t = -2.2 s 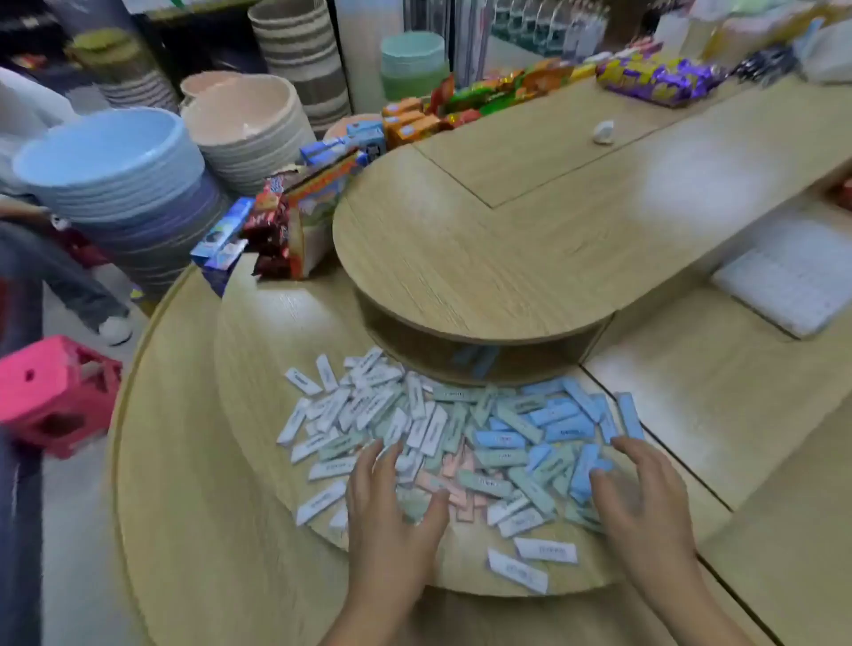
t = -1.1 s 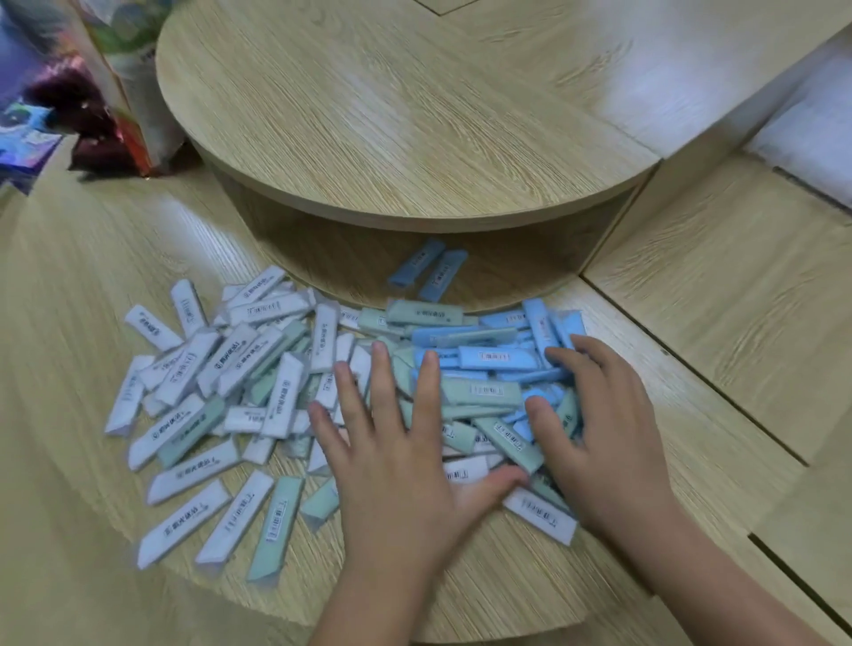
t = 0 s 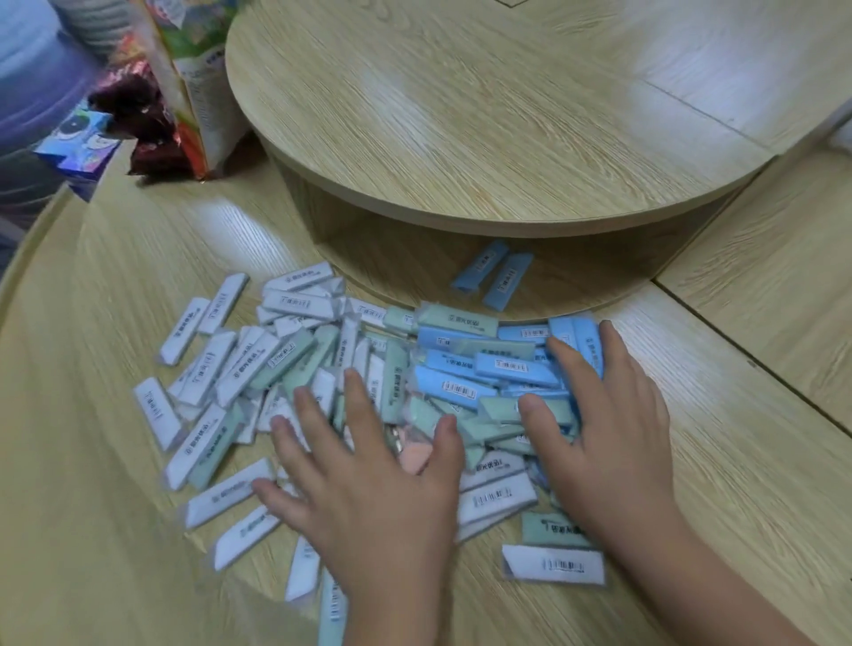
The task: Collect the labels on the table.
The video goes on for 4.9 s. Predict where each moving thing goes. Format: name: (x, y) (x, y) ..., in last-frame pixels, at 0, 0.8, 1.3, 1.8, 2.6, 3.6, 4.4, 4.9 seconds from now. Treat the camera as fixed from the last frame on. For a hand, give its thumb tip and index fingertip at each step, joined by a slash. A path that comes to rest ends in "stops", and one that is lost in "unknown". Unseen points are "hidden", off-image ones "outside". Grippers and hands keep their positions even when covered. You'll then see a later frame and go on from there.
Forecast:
bunch of pastel labels: (479, 406) (504, 362) (515, 354) (515, 327) (618, 339) outside outside outside
left hand: (444, 424)/(358, 384) (546, 372)/(489, 317) (545, 367)/(488, 320) (527, 355)/(506, 309) (604, 366)/(624, 318) unknown
right hand: (530, 394)/(549, 340) (553, 384)/(547, 339) (565, 376)/(541, 334) (554, 360)/(531, 314) (676, 383)/(623, 327) unknown

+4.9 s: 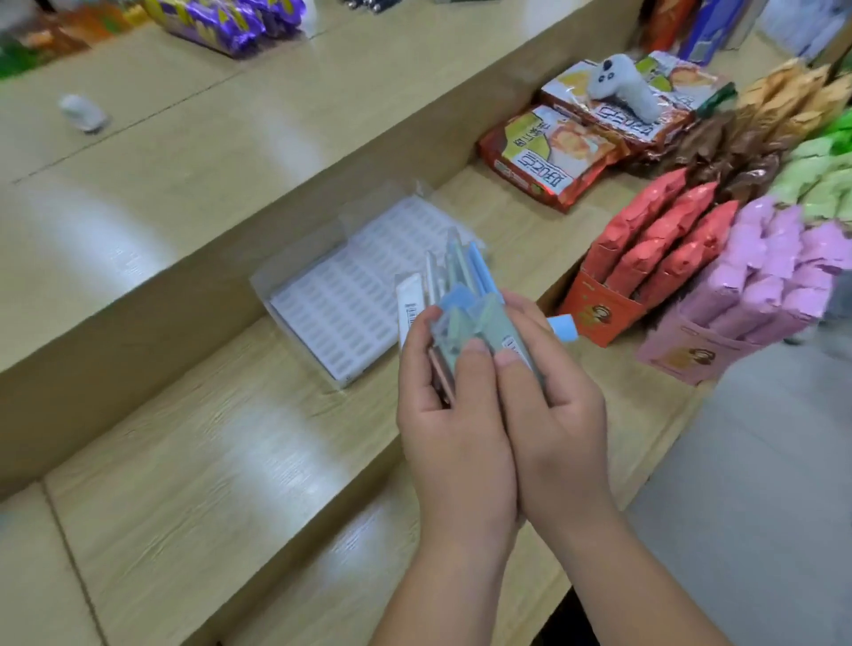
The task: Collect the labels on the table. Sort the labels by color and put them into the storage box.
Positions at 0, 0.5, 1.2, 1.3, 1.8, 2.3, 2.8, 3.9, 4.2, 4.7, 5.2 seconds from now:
bunch of pastel labels: (459, 317) (181, 373) (215, 390) (222, 392) (221, 406) (219, 424) stops
white label: hidden hidden hidden hidden hidden hidden (177, 395) (275, 273) (278, 286) stops
white label: hidden hidden hidden hidden (134, 431) (137, 455) (146, 461) (246, 288) (250, 286) (268, 257) (278, 273)
left hand: (477, 343)/(460, 301) (186, 378)/(144, 361) (194, 395)/(154, 375) (209, 398)/(145, 375) (162, 432)/(94, 422) (138, 432)/(107, 448) (121, 448)/(110, 442) (235, 289)/(234, 280) (237, 286)/(236, 277) (254, 273)/(250, 267) (288, 314)/(267, 293)
right hand: (507, 347)/(476, 308) (208, 367)/(161, 345) (229, 385)/(209, 367) (240, 386)/(227, 358) (234, 394)/(231, 358) (139, 400)/(171, 376) (163, 396)/(172, 384) (282, 266)/(270, 257) (282, 279)/(275, 276) (282, 246)/(270, 241) (282, 265)/(274, 252)

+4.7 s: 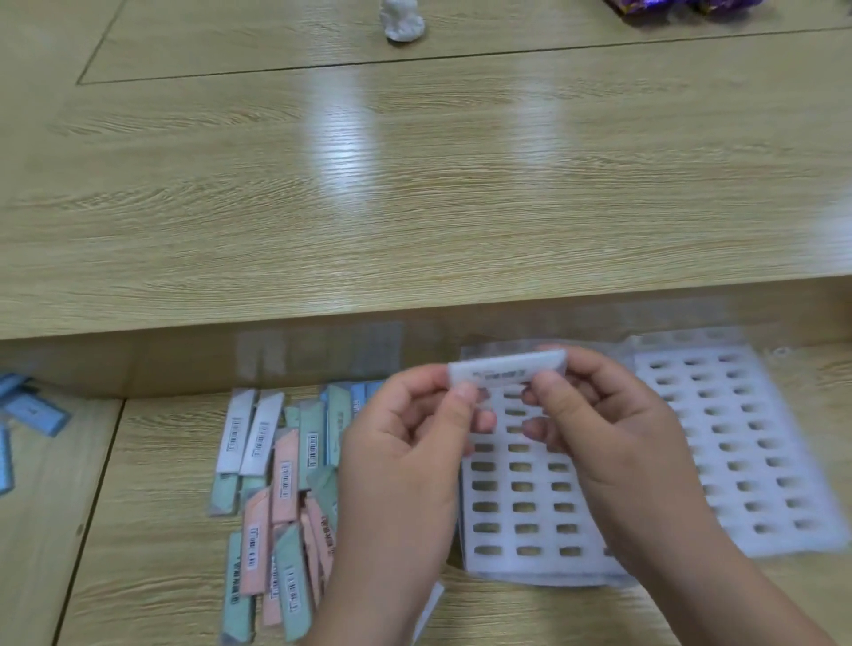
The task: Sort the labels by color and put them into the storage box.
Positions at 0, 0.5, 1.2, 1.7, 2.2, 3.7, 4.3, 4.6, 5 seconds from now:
white label: (507, 369) (496, 373) (493, 384) stops
pink label: (285, 476) (285, 476) (285, 476) (285, 476) (285, 476) (625, 358) (593, 356) (593, 362) (601, 377)
pink label: (254, 541) (254, 541) (254, 541) (254, 541) (254, 525) (572, 439) (555, 434) (555, 430) (624, 418)
left hand: (475, 384)/(475, 372) (469, 430)/(464, 393) (470, 435)/(463, 395) (472, 451)/(457, 416) (252, 547)/(218, 519) (576, 446)/(592, 451) (560, 439)/(599, 428) (561, 438)/(596, 433) (626, 435)/(639, 411)
right hand: (547, 384)/(531, 356) (512, 375)/(514, 349) (514, 386)/(508, 370) (519, 397)/(512, 366) (252, 540)/(275, 489) (617, 368)/(620, 367) (605, 362)/(593, 367) (603, 360)/(600, 378) (661, 427)/(663, 392)

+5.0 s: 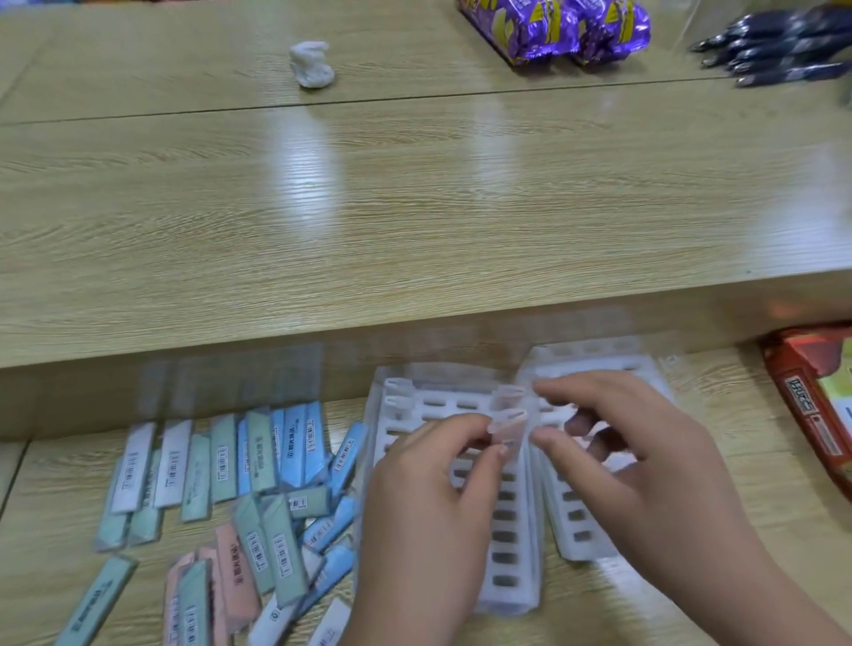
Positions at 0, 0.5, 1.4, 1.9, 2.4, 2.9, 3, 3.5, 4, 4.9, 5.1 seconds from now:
pink label: (507, 426) (527, 396) (507, 402) stops
pink label: (236, 573) (236, 573) (236, 573) (236, 573) (236, 573) (225, 552) (228, 542) (228, 541) (461, 475) (512, 414) (506, 412)
green label: (193, 606) (193, 606) (193, 606) (193, 606) (193, 606) (180, 613) (166, 597) (135, 572) (331, 488) (452, 444) (452, 438)
left hand: (508, 442)/(512, 418) (529, 565)/(500, 514) (521, 556)/(500, 492) (524, 555)/(503, 489) (369, 533)/(380, 481) (172, 582)/(161, 565) (183, 580)/(169, 564) (148, 572)/(129, 551) (349, 492)/(334, 469) (458, 441)/(454, 426) (455, 435)/(448, 416)
right hand: (530, 432)/(532, 399) (523, 408)/(534, 397) (525, 393)/(514, 376) (534, 411)/(515, 386) (416, 458)/(405, 421) (169, 577)/(212, 542) (174, 571)/(212, 527) (194, 563)/(228, 551) (458, 488)/(449, 486) (533, 415)/(520, 399) (539, 415)/(522, 397)

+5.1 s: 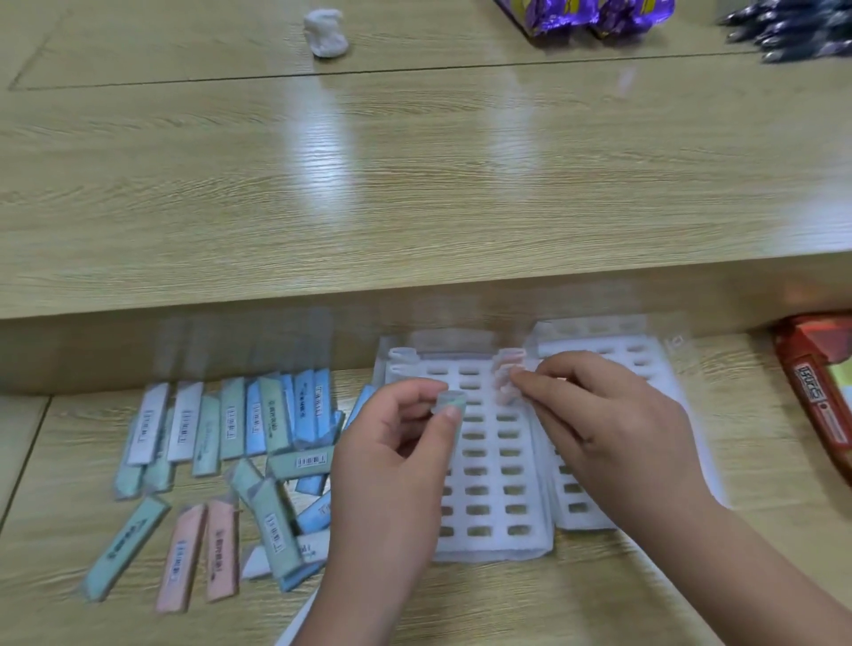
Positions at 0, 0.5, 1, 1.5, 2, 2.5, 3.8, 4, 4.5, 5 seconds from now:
green label: (451, 402) (589, 384) (576, 333) (557, 343) hidden hidden (561, 342) stops
pink label: (222, 549) (222, 549) (222, 549) (222, 549) (222, 549) (211, 522) (529, 400) (526, 396) (516, 409) (516, 409)
pink label: (181, 558) (181, 558) (181, 558) (181, 558) (181, 558) (168, 529) (497, 402) (504, 403) (517, 418) (514, 431)
left hand: (455, 402)/(449, 381) (570, 393)/(602, 360) (565, 451)/(566, 421) (573, 448)/(573, 422) (325, 474)/(322, 440) (170, 525)/(168, 523) (497, 413)/(506, 408) (499, 414)/(507, 407) (504, 426)/(510, 412) (247, 483)/(231, 484)
right hand: (540, 388)/(523, 370) (598, 405)/(590, 367) (580, 337)/(583, 309) (568, 348)/(567, 335) (393, 412)/(404, 393) (156, 542)/(209, 512) (530, 409)/(526, 401) (523, 407)/(526, 385) (556, 413)/(547, 388) (300, 524)/(304, 492)

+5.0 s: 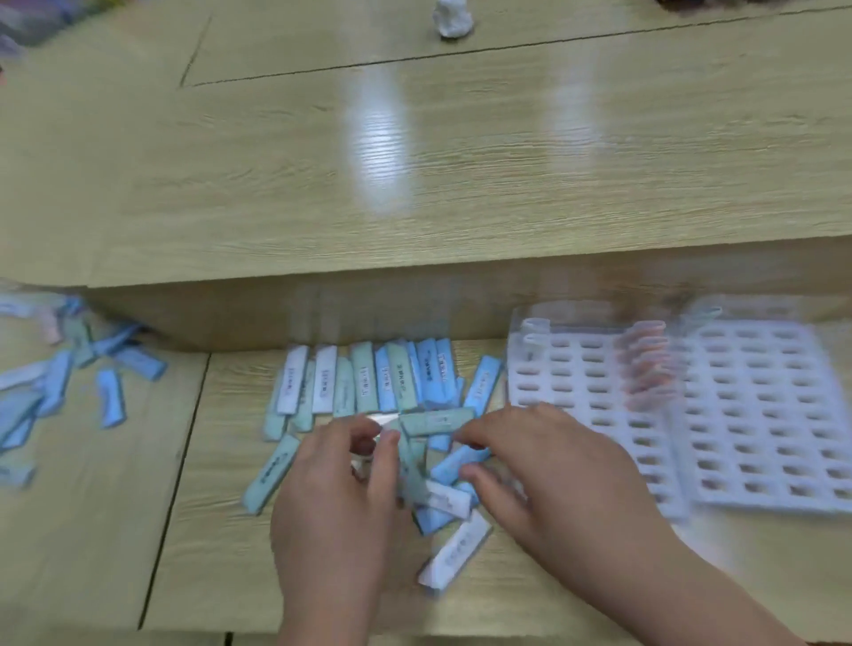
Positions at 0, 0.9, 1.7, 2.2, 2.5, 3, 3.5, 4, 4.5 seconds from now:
green label: (410, 469) (419, 393) (755, 383) (840, 340) (733, 327) (724, 316) (709, 331) stops
green label: (406, 443) (388, 442) (585, 362) (730, 334) (704, 333) (703, 340) (702, 345) stops
green label: (437, 422) (437, 422) (437, 422) (437, 422) (437, 422) (437, 422) (437, 422) (434, 433) (432, 444)
left hand: (395, 434)/(383, 434) (366, 469)/(374, 426) (595, 363)/(583, 367) (756, 337)/(739, 328) (717, 341)/(714, 322) (708, 342)/(704, 346) (692, 358)/(702, 339) (503, 430)/(495, 398) (283, 495)/(258, 465)
right hand: (461, 470)/(455, 444) (412, 414)/(426, 422) (738, 382)/(744, 383) (835, 347)/(843, 345) (737, 332)/(728, 320) (729, 326)/(717, 323) (709, 328)/(711, 339) (665, 400)/(663, 391) (477, 473)/(450, 436)

